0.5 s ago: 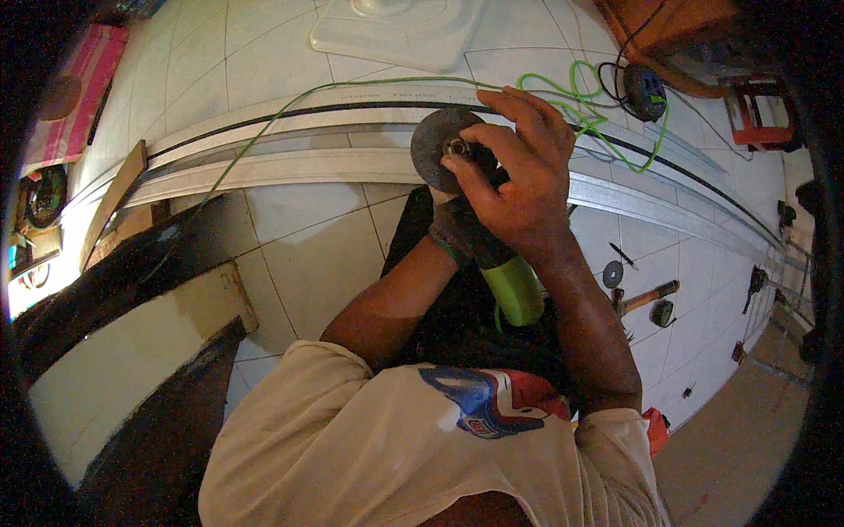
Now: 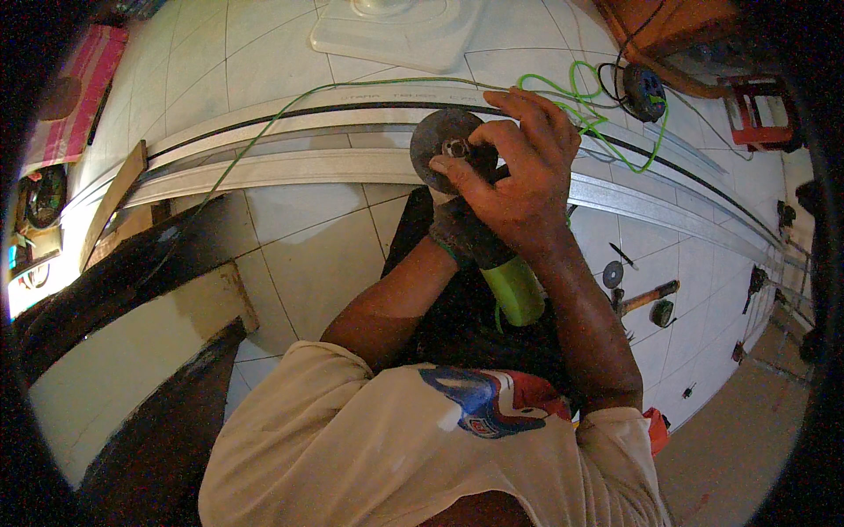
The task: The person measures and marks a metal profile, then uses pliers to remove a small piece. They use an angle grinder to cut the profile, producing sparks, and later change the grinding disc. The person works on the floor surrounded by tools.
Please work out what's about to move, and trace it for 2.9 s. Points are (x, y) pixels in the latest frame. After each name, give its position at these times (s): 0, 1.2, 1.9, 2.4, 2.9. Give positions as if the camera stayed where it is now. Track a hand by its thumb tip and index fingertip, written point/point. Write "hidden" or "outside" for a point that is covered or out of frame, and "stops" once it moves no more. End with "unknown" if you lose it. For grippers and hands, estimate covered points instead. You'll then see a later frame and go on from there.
green angle grinder: (496, 256) (497, 257) (496, 256) (502, 259) (506, 240)
dark grey grinding disc: (433, 145) (436, 148) (437, 147) (440, 146) (498, 138)
right hand: (459, 160)/(480, 138) (507, 171)/(485, 142) (512, 173)/(484, 146) (486, 174)/(478, 143) (506, 146)/(527, 139)

